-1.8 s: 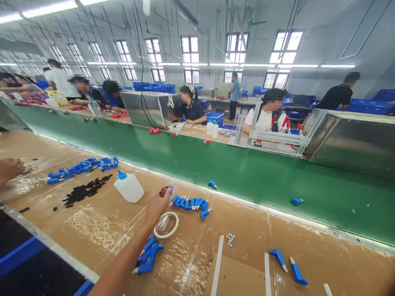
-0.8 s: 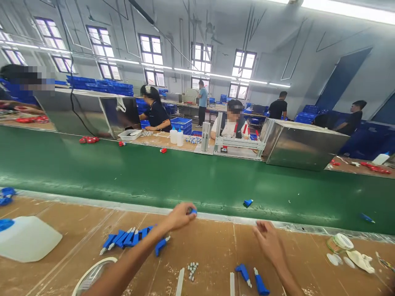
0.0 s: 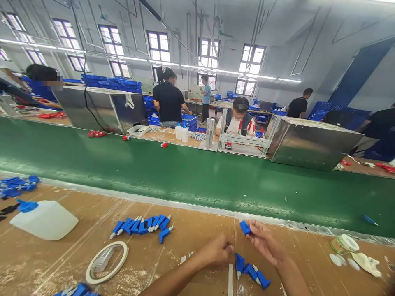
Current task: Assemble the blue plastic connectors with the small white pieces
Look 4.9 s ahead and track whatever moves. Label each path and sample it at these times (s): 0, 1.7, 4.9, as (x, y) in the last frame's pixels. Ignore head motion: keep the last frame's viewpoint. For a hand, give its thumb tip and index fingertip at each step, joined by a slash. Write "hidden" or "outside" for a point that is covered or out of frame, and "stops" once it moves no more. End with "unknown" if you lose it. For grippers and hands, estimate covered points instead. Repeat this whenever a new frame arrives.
blue connector with white tip: (245, 228) (169, 292) outside
left hand: (242, 244)/(231, 251) (175, 288)/(179, 282) outside
right hand: (246, 223)/(246, 226) outside unknown

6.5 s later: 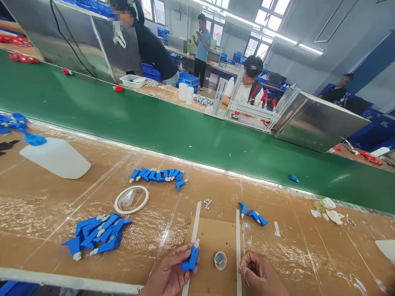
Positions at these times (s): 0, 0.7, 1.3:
thin applicator stick: (243, 270) (227, 252) hidden
right hand: (240, 266)/(243, 275) (230, 250)/(225, 258) (223, 212)/(219, 211)

